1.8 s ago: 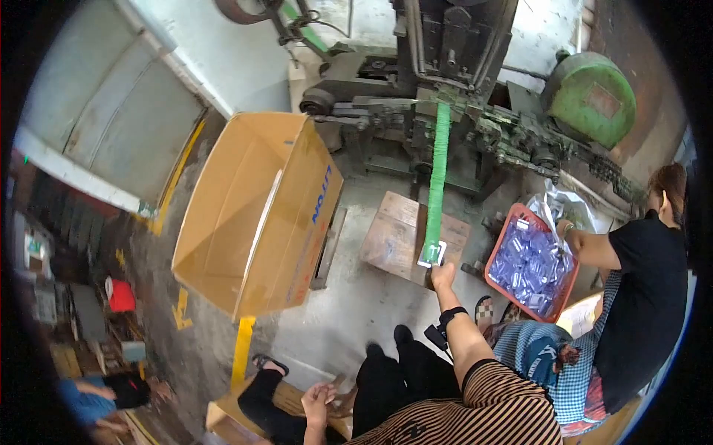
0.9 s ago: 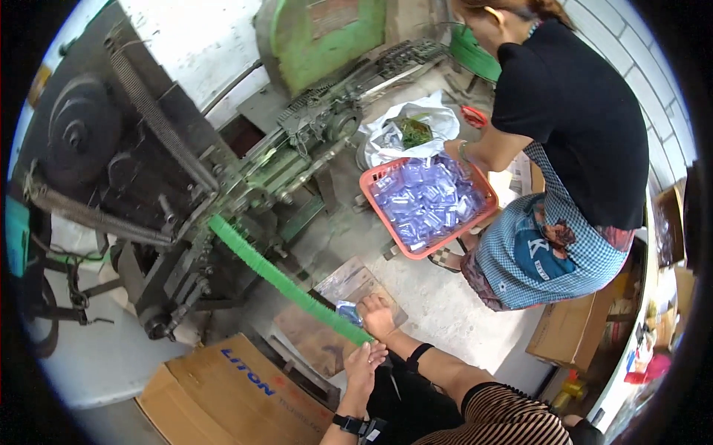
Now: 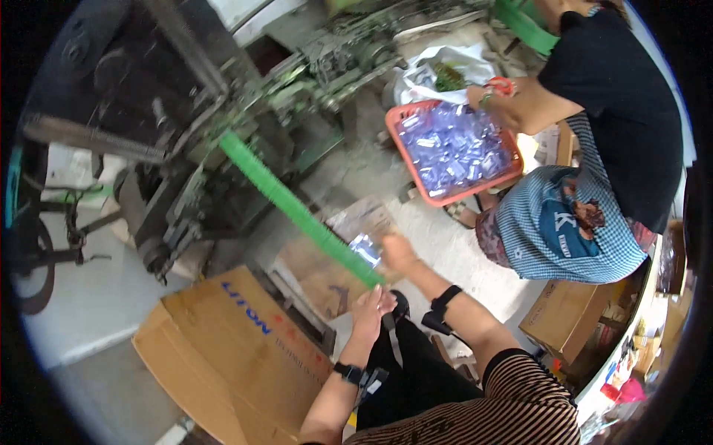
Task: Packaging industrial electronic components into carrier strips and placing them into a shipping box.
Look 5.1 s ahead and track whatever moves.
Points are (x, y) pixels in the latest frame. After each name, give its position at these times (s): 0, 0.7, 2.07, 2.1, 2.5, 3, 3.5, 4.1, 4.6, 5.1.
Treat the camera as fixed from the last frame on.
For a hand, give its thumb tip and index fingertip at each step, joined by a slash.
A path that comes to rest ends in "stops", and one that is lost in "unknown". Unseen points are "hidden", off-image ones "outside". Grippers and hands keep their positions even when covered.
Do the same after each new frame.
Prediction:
clear plastic tray of green clips: (387, 265) (377, 289) (349, 275) (350, 273) (379, 301) (412, 310) (394, 321) (224, 322) (190, 319) (145, 345)
left hand: (377, 286)/(387, 289) (349, 293)/(371, 287) (350, 270)/(365, 263) (352, 268)/(367, 262) (375, 285)/(381, 282) (409, 289)/(413, 286) (386, 301)/(398, 295) (203, 305)/(215, 273) (162, 305)/(179, 279) (125, 337)/(134, 315)
right hand: (387, 255)/(381, 245) (391, 283)/(390, 276) (362, 286)/(358, 276) (363, 286)/(359, 277) (387, 302)/(384, 283) (427, 299)/(419, 279) (473, 300)/(474, 267) (637, 226)/(653, 181) unknown

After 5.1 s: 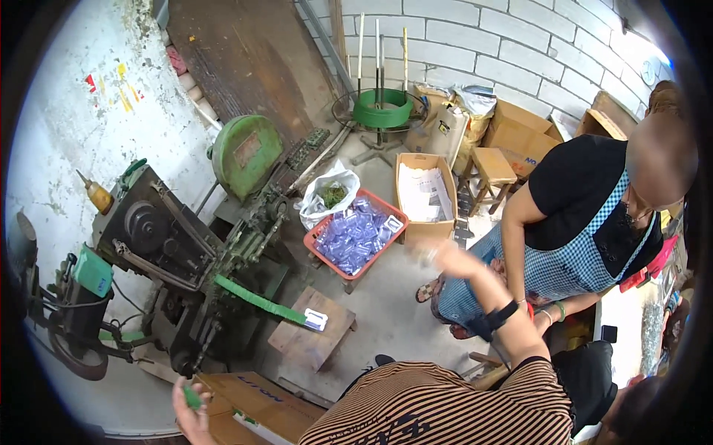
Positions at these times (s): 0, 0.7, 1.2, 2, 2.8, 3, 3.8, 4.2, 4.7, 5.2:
clear plastic tray of green clips: (191, 396) (320, 332) (284, 366) (265, 436) (279, 408) (264, 388) (271, 437) (278, 414) (263, 434) hidden
left hand: (177, 389)/(182, 380) (309, 318)/(321, 316) (265, 363)/(275, 357) (251, 438)/(250, 427) (263, 412)/(261, 405) (250, 392)/(248, 387) (268, 436)/(270, 437) (284, 419)/(277, 416) outside outside
right hand: (422, 257)/(409, 246) (354, 319)/(347, 298) (328, 253)/(324, 242) (264, 424)/(260, 418) (269, 401)/(272, 398) (254, 384)/(260, 381) (355, 297)/(357, 298) (375, 279)/(376, 281) (395, 290)/(396, 294) (361, 370)/(365, 368)

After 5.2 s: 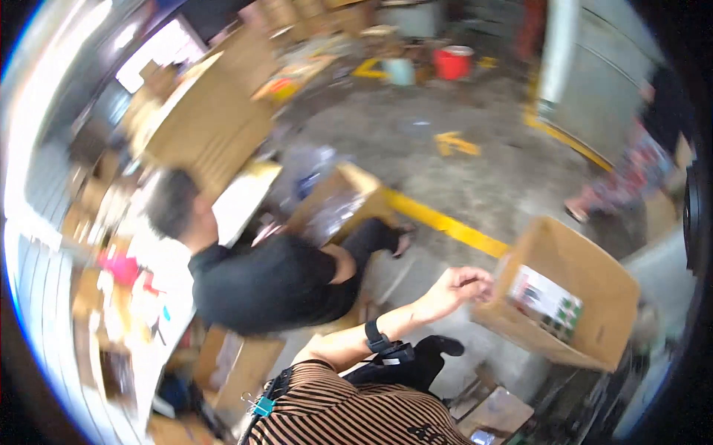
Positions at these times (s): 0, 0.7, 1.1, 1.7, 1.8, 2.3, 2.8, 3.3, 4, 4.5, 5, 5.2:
clear plastic tray of green clips: hidden hidden hidden hidden hidden hidden hidden hidden (430, 400) (437, 406) (445, 412) (454, 421)
stack of clear plastic trays: (482, 437) (482, 437) (482, 437) (482, 437) (482, 437) (484, 435) (496, 439) stops
left hand: (484, 286)/(493, 282) (262, 317)/(272, 314) (344, 315)/(355, 315) (463, 389)/(460, 391) (462, 398)/(459, 401) (463, 416)/(481, 408) (446, 432)/(452, 435) (457, 419)/(459, 424) (446, 398)/(437, 401) (455, 399)/(450, 407) (456, 417)/(452, 421) (467, 419)/(462, 423)
right hand: (457, 400)/(452, 399) (400, 328)/(401, 324) (440, 407)/(442, 407) (464, 440)/(460, 441) (463, 439)/(458, 441) (470, 444)/outside outside (486, 439)/(490, 441) (449, 431)/(459, 440) (448, 409)/(463, 411) (432, 421)/(431, 419) (447, 424)/(443, 422)

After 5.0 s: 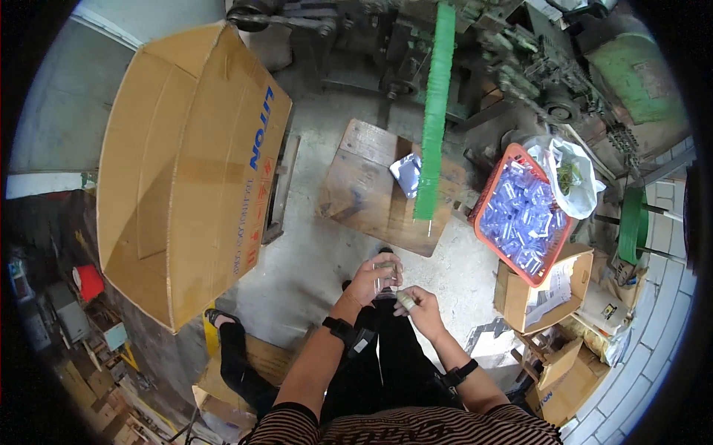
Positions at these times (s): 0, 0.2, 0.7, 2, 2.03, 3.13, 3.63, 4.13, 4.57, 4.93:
clear plastic tray of green clips: (385, 278) (397, 274) (421, 235) (433, 224) (432, 224) (75, 121) (193, 146) (205, 129) stops
stack of clear plastic trays: (408, 175) (408, 175) (408, 175) (408, 175) (408, 175) (430, 185) (446, 211) (430, 208) (414, 202) (401, 210)
left hand: (387, 263)/(397, 261) (382, 259)/(394, 254) (394, 222)/(417, 228) (400, 204)/(418, 211) (400, 204)/(418, 211) (193, 140)/(205, 143) (216, 155)/(218, 155) (224, 158)/(219, 150) (119, 148)/(128, 139) (316, 259)/(330, 257)
right hand: (401, 296)/(399, 297) (398, 284)/(396, 290) (447, 217)/(432, 186) (435, 219)/(429, 209) (435, 218)/(430, 208) (439, 198)/(447, 188) (457, 221)/(461, 213) (447, 214)/(448, 215) (426, 211)/(425, 205) (411, 214)/(416, 201)

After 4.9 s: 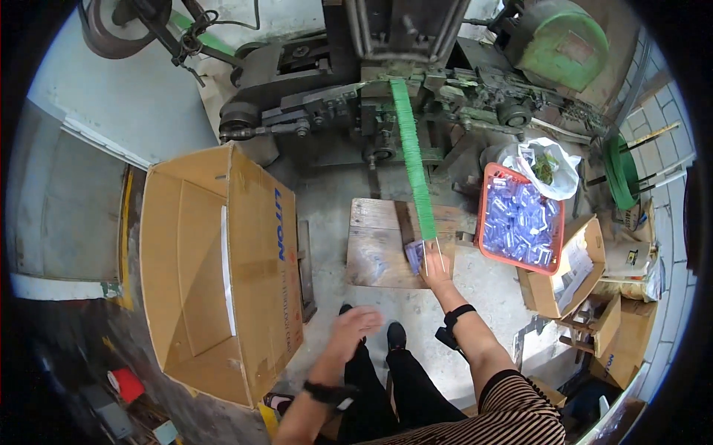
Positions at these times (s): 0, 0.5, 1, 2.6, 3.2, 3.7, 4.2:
clear plastic tray of green clips: hidden (412, 261) (415, 297) (429, 261) (425, 330) (247, 292) (240, 260)
left hand: (363, 315)/(374, 311) (407, 259)/(401, 258) (403, 275)/(408, 270) (417, 244)/(430, 246) (417, 311)/(425, 312) (219, 274)/(233, 275) (232, 258)/(232, 255)
right hand: (426, 257)/(427, 245) (417, 265)/(424, 256) (426, 288)/(427, 297) (443, 248)/(440, 243) (432, 318)/(425, 311) (448, 293)/(448, 283) (449, 255)/(455, 252)

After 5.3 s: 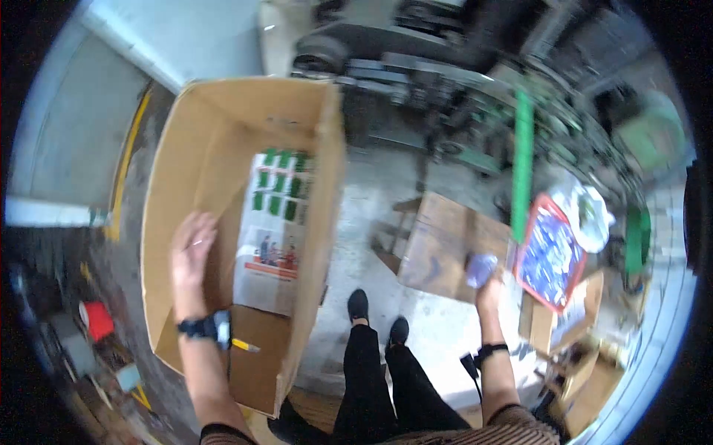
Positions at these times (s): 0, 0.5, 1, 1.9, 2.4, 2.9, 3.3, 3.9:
clear plastic tray of green clips: hidden (439, 346) (471, 315) (478, 291) (484, 288) (481, 340) (474, 345) (461, 337)
left hand: (188, 224)/(198, 213) (436, 327)/(432, 317) (465, 294)/(476, 297) (468, 270)/(479, 273) (478, 262)/(485, 269) (485, 320)/(490, 324) (477, 328)/(480, 328) (456, 314)/(466, 315)
right hand: (484, 280)/(492, 267) (439, 347)/(438, 351) (517, 239)/(513, 209) (508, 249)/(497, 238) (499, 277)/(499, 269) (502, 322)/(497, 318) (492, 331)/(493, 325) (473, 355)/(474, 342)

